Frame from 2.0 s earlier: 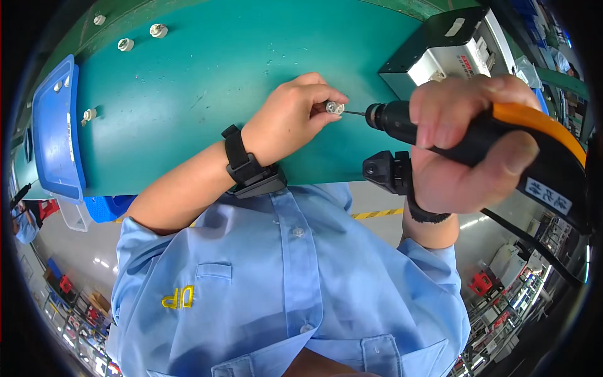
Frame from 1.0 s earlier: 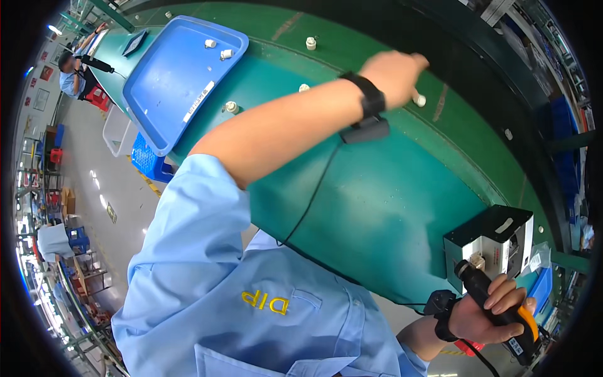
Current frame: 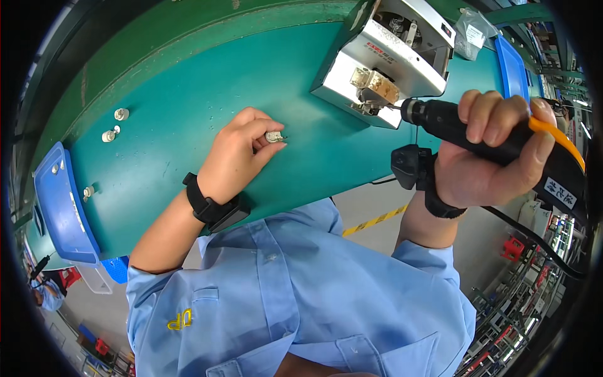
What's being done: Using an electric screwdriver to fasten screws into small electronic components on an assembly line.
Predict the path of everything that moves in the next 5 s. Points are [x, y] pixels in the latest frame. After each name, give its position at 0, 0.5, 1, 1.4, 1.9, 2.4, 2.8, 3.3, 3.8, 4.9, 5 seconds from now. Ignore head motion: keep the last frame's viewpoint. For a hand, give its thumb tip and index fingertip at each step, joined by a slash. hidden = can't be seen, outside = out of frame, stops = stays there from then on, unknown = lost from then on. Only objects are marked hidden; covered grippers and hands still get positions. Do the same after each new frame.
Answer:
black and orange electric screwdriver: [499, 139] [460, 50] [360, 121] [321, 138] [319, 139] [483, 125] [455, 52] [363, 124] [323, 116] [485, 148] [508, 165]
small white socket component: [89, 192] [89, 192] [89, 192] [89, 192] [89, 192] [89, 192] [89, 192] [89, 192] [89, 192] [174, 150] [187, 145]
left hand: [279, 146]/[282, 130] [276, 145]/[279, 130] [288, 145]/[286, 129] [291, 146]/[288, 131] [292, 145]/[291, 131] [284, 145]/[291, 134] [283, 145]/[283, 132] [288, 146]/[287, 131] [293, 143]/[292, 131] [125, 169]/[118, 159] [188, 151]/[184, 139]
right hand: [546, 154]/[532, 101] [508, 30]/[460, 8] [452, 125]/[344, 54] [346, 121]/[293, 70] [307, 149]/[282, 71] [542, 142]/[507, 79] [531, 62]/[462, 23] [416, 101]/[338, 52] [304, 108]/[288, 62] [557, 205]/[544, 134] [564, 208]/[553, 138]

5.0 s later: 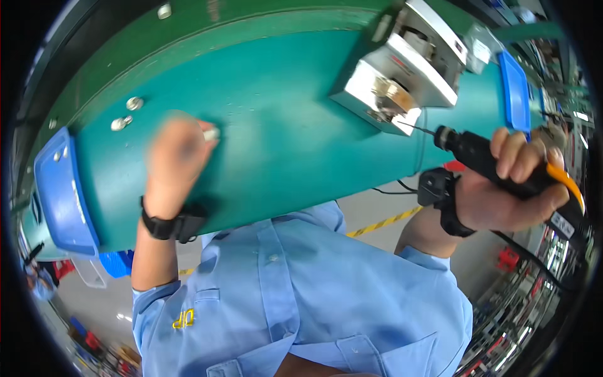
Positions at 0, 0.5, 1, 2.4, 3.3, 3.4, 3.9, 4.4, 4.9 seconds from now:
black and orange electric screwdriver: [514, 174] [498, 142] [448, 110] [501, 141] [424, 143] [405, 136] [382, 140] [377, 117] [461, 147]
small white socket component: [210, 134] [304, 132] [299, 131] [302, 133] [308, 132] [308, 133] [313, 133] [315, 128] [235, 9]
left hand: [208, 141]/[207, 128] [304, 142]/[309, 129] [303, 139]/[304, 124] [304, 144]/[306, 128] [308, 140]/[312, 127] [308, 142]/[311, 129] [312, 145]/[314, 132] [310, 139]/[312, 129] [176, 13]/outside
right hand: [561, 213]/[553, 153] [538, 169]/[506, 119] [523, 108]/[472, 60] [552, 176]/[530, 108] [503, 157]/[440, 85] [464, 136]/[392, 73] [379, 128]/[353, 88] [375, 122]/[359, 68] [515, 174]/[489, 109]

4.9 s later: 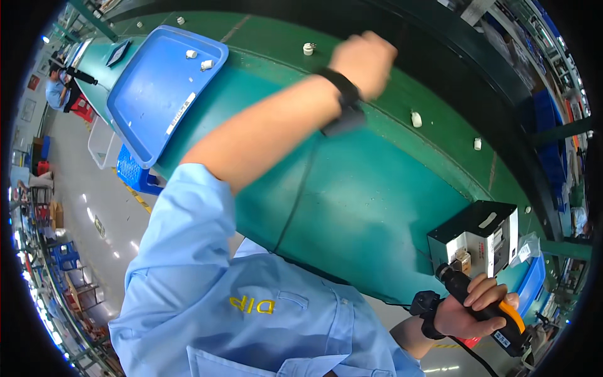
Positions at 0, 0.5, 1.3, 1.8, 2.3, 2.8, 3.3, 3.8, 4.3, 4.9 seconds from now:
black and orange electric screwdriver: [485, 306] [501, 332] [507, 270] [467, 285] [463, 284] [498, 314] [511, 274] [471, 288] [465, 282] [482, 363]
small white socket component: [308, 49] [403, 156] [405, 247] [400, 248] [400, 249] [402, 251] [398, 245] [397, 244] [398, 245] [428, 164]
left hand: [379, 75]/[383, 55] [379, 149]/[385, 141] [382, 244]/[393, 236] [386, 248]/[398, 241] [387, 250]/[397, 244] [385, 245]/[394, 244] [383, 242]/[386, 240] [385, 242]/[383, 239] [389, 245]/[389, 241] [409, 161]/[419, 153]
right hand: [500, 327]/[507, 295] [514, 357]/[528, 325] [538, 267]/[529, 247] [488, 301]/[479, 255] [466, 287]/[465, 248] [517, 342]/[524, 306] [540, 284]/[532, 257] [495, 315]/[493, 265] [470, 299]/[465, 259] outside/[491, 372]

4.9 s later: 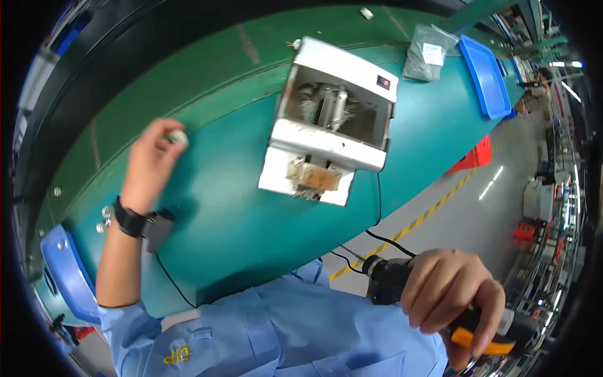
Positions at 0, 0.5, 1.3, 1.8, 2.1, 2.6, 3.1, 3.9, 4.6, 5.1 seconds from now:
black and orange electric screwdriver: [457, 306] [445, 280] [278, 273] [331, 313] [429, 286] [396, 237] [362, 151] [202, 267] [282, 277] [401, 221]
small white socket component: [177, 139] [154, 80] [154, 80] [154, 80] hidden hidden hidden hidden hidden hidden
small white socket component: [61, 245] [64, 241] [67, 236] [90, 229] [114, 221] [194, 199] [223, 215] [233, 209] [237, 208] [225, 217]
small white socket component: [68, 248] [68, 248] [68, 248] [62, 232] [174, 182] [195, 170] stops
left hand: [179, 146]/[179, 130] [130, 109]/[129, 83] [71, 234]/[64, 227] [67, 229]/[64, 220] [183, 180]/[184, 163] [201, 207]/[196, 191] [224, 225]/[225, 212] [237, 220]/[229, 210] [240, 215]/[229, 210] [232, 225]/[228, 211]
right hand: [454, 368]/[470, 341] [498, 335]/[524, 333] [377, 311]/[319, 290] [367, 371]/[371, 263] [502, 331]/[510, 230] [463, 255]/[414, 192] [431, 80]/[339, 77] [207, 292]/[168, 226] outside/[257, 312] [479, 250]/[430, 173]

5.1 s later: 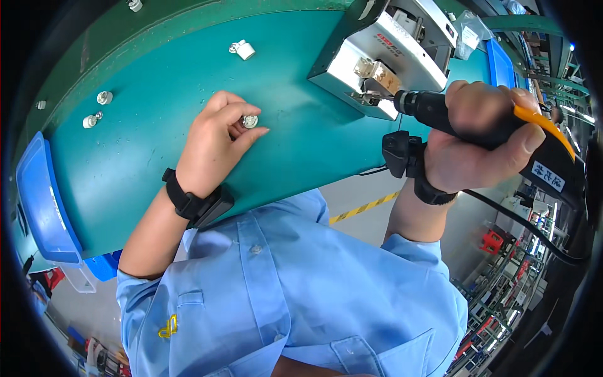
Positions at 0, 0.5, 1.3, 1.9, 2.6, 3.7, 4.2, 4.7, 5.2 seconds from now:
black and orange electric screwdriver: [490, 127] [490, 128] [372, 113] [341, 142] [498, 180] [484, 180] [501, 157] [488, 122] [415, 110]
small white socket component: [250, 120] [250, 123] [275, 118] [277, 119] hidden hidden hidden hidden hidden
small white socket component: [135, 5] [135, 5] [135, 5] [135, 5] [135, 5] [278, 122] [268, 118] [261, 116] [261, 115]
left hand: [258, 129]/[259, 111] [249, 132]/[257, 116] [275, 128]/[278, 111] [277, 130]/[280, 115] outside [293, 129]/[295, 113] [271, 130]/[280, 117] [262, 126]/[256, 121] [263, 121]/[257, 120]
right hand: [544, 159]/[521, 91] [551, 164]/[517, 96] [447, 116]/[350, 37] [399, 194]/[331, 81] [537, 240]/[541, 163] [535, 220]/[530, 161] [554, 209]/[553, 137] [555, 122]/[516, 62] [533, 146]/[467, 41]

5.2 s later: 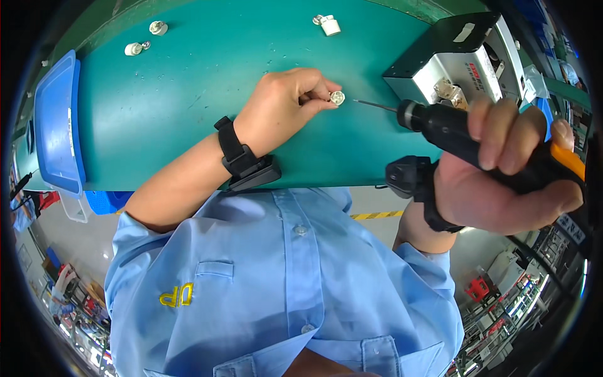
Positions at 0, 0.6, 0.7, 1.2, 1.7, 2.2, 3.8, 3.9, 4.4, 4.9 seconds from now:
black and orange electric screwdriver: [499, 151] [476, 126] [471, 123] [458, 114] [542, 200] [552, 144] [475, 161] [476, 162] [514, 206] [502, 167]
small white socket component: [336, 97] [342, 101] [343, 102] [347, 101] [333, 102] [329, 103] [350, 112] [351, 111] [347, 109] [344, 106]
left hand: [329, 103]/[323, 100] [333, 107]/[322, 103] [335, 108]/[323, 103] [338, 108]/[327, 101] [333, 109]/[343, 98] [331, 111]/[339, 99] [344, 122]/[354, 106] [345, 122]/[355, 106] [353, 132]/[357, 118] [342, 118]/[349, 100]
right hand: [568, 213]/[557, 118] [550, 166]/[492, 58] [544, 149]/[474, 48] [468, 96]/[418, 26] [571, 254]/[578, 195] [584, 190]/[568, 133] [526, 264]/[514, 119] [528, 269]/[518, 123] [532, 318]/[567, 200] [552, 238]/[540, 124]

